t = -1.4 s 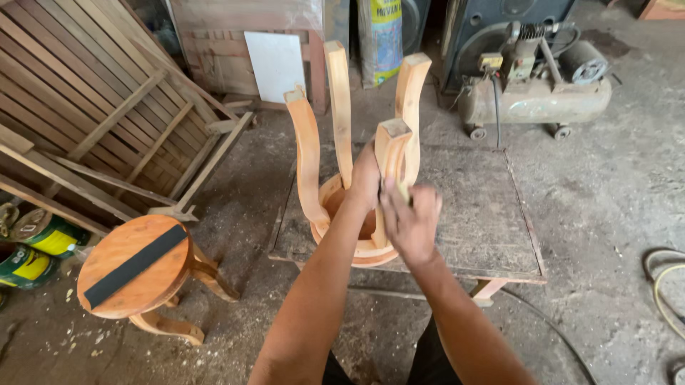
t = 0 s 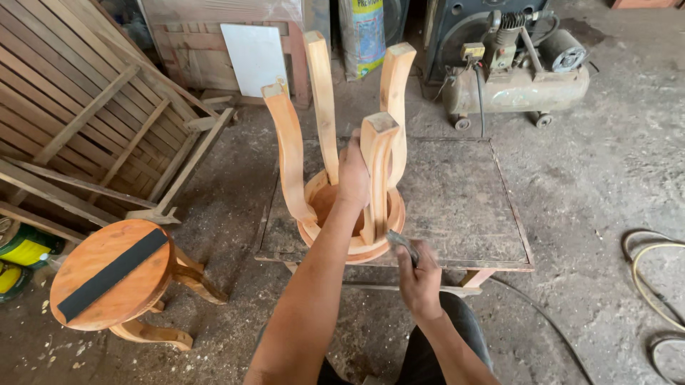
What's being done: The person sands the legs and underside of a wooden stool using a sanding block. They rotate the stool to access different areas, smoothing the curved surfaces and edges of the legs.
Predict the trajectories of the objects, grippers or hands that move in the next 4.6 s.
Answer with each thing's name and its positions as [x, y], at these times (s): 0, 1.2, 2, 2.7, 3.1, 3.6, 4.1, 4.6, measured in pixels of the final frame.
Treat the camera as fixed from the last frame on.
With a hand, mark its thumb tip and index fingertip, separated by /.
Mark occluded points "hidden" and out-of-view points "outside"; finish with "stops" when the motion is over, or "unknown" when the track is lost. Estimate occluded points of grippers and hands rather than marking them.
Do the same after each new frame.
folded gray sandpaper pad: [401, 245] [380, 302] [400, 265] [391, 182] [404, 160] [413, 170] [410, 151] [393, 207]
left hand: [356, 133]/[379, 132] [376, 292]/[369, 280] [393, 280]/[393, 279] [358, 105]/[384, 116] [361, 108]/[395, 128] [371, 111]/[393, 128] [379, 118]/[381, 113] [361, 115]/[376, 115]
right hand: [397, 245]/[400, 243] [383, 283]/[379, 283] [403, 271]/[397, 265] [379, 169]/[389, 179] [392, 157]/[397, 162] [400, 158]/[410, 160] [407, 137]/[417, 146] [380, 190]/[393, 194]

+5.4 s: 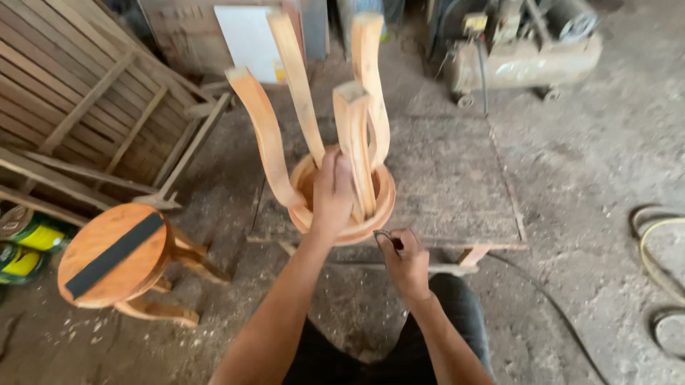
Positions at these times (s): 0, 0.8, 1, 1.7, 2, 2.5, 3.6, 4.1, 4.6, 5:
wooden stool with pale curved legs: [337, 155] [337, 155] [337, 155] [337, 155] [337, 155] [337, 155] [330, 164] [328, 170] [327, 167] [337, 168]
folded gray sandpaper pad: [391, 240] [348, 274] [351, 276] [350, 289] [347, 278] [371, 240] [380, 147] [365, 193] [371, 172] [407, 158]
left hand: [342, 164]/[347, 151] [360, 287]/[350, 262] [358, 286]/[351, 265] [338, 279]/[343, 274] [335, 262]/[336, 261] [358, 214]/[347, 235] [334, 111]/[366, 111] [334, 114]/[359, 111] [339, 113]/[368, 116] [345, 114]/[370, 115]
right hand: [381, 241]/[391, 242] [356, 269]/[357, 271] [355, 271]/[357, 273] [359, 279]/[348, 262] [343, 312]/[341, 252] [361, 245]/[366, 220] [381, 167]/[378, 148] [359, 182]/[361, 171] [366, 169]/[366, 154] [399, 160]/[408, 152]

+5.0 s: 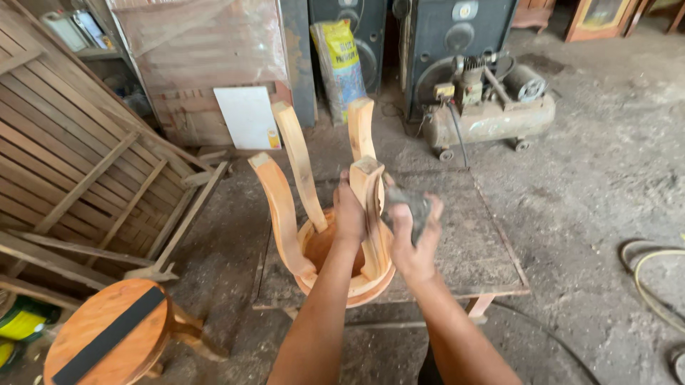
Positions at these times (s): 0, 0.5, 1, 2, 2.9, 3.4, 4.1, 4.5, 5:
wooden stool with pale curved legs: [332, 219] [321, 224] [327, 222] [327, 222] [331, 198] [331, 205] [329, 207] [330, 208] [343, 216]
folded gray sandpaper pad: [407, 209] [405, 286] [417, 309] [403, 236] [340, 279] [357, 258] [334, 317] [359, 286] [368, 273]
left hand: [344, 171]/[365, 171] [332, 192]/[361, 194] outside [242, 230]/[200, 226] [321, 221]/[313, 213] [320, 223]/[313, 212] [319, 224]/[312, 214] [321, 224]/[314, 214] [321, 229]/[320, 220]
right hand: [399, 211]/[406, 203] [401, 290]/[406, 294] [406, 307]/[406, 322] [391, 249]/[396, 214] [339, 286]/[338, 276] [348, 263]/[351, 252] [331, 317]/[338, 313] [359, 288]/[352, 272] [368, 270]/[368, 265]

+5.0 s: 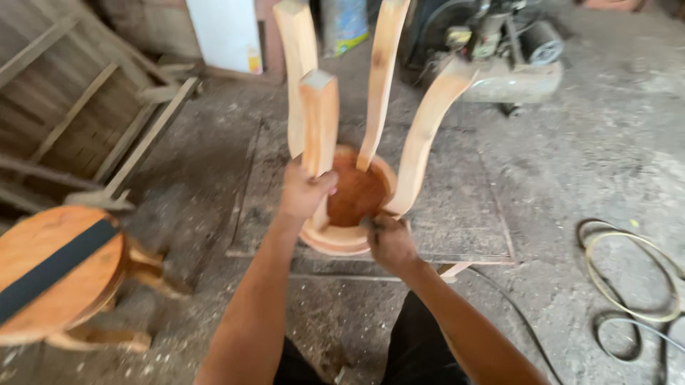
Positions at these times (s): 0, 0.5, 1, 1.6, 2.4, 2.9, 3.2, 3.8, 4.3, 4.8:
wooden stool with pale curved legs: [348, 160] [350, 152] [341, 157] [336, 160] [325, 153] [325, 153] [325, 153] [303, 162] [304, 166] [306, 158]
folded gray sandpaper pad: [370, 225] [413, 185] [423, 202] [399, 174] [341, 197] [321, 145] [334, 132] [276, 100] [258, 72] [268, 93]
left hand: [335, 172]/[333, 162] [334, 164]/[333, 157] [374, 175]/[361, 163] [312, 116]/[299, 111] [232, 102]/[254, 90] outside outside [201, 74]/[234, 75] [225, 76]/[256, 88] [240, 77]/[260, 84]
right hand: [372, 222]/[371, 216] [408, 187]/[400, 165] [413, 203]/[414, 190] [390, 182]/[398, 151] [337, 191]/[332, 179] [314, 145]/[311, 131] [330, 132]/[325, 118] [271, 104]/[272, 81] [257, 94]/[254, 69] [252, 89]/[259, 62]

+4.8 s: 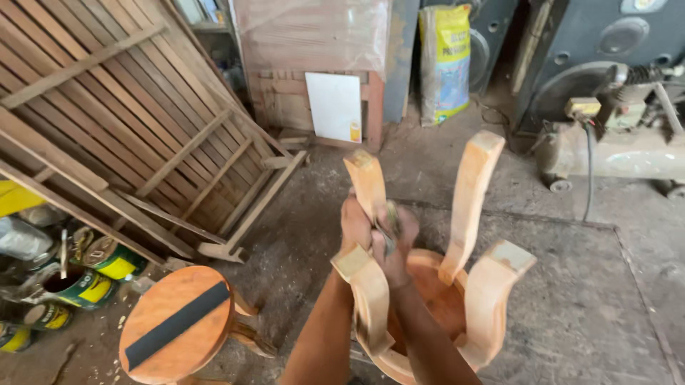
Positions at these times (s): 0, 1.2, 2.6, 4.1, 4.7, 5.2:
folded gray sandpaper pad: [386, 227] [385, 229] [378, 219] [379, 230] [375, 252] [374, 219]
left hand: [360, 192]/[378, 198] [356, 195]/[372, 202] [350, 205]/[370, 207] [356, 204]/[365, 200] [364, 209]/[370, 215] [341, 208]/[365, 209]
right hand: [371, 221]/[381, 196] [370, 232]/[372, 211] [364, 228]/[364, 208] [368, 231]/[369, 209] [370, 258]/[383, 232] [363, 233]/[364, 210]

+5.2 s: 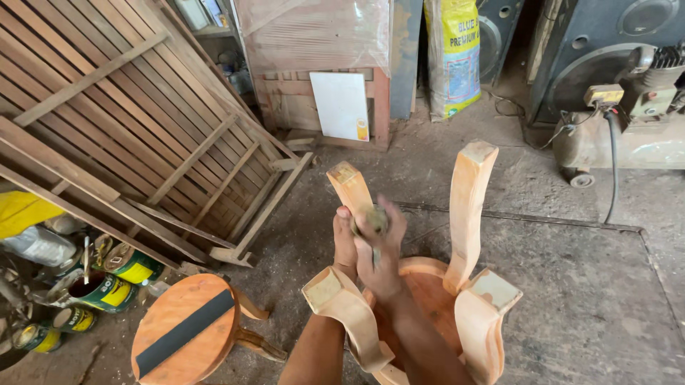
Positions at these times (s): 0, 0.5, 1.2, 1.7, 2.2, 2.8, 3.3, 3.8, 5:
wooden stool with pale curved legs: [417, 291] [420, 291] [420, 295] [422, 302] [423, 295] [434, 327] [436, 328] [409, 285] [402, 355]
folded gray sandpaper pad: [372, 225] [376, 234] [381, 238] [384, 228] [386, 252] [396, 325] [399, 334] outside outside
left hand: [340, 210]/[366, 210] [345, 205]/[373, 208] [342, 201]/[375, 219] [344, 215]/[383, 219] [347, 206]/[378, 221] [345, 332]/[371, 303] [361, 343]/[371, 299] [363, 293]/[338, 273] [381, 316]/[400, 305]
right hand: [361, 238]/[361, 215] [366, 233]/[364, 212] [368, 245]/[371, 219] [377, 236]/[390, 213] [383, 259]/[386, 233] [401, 338]/[381, 332] [401, 369]/[398, 338] outside outside

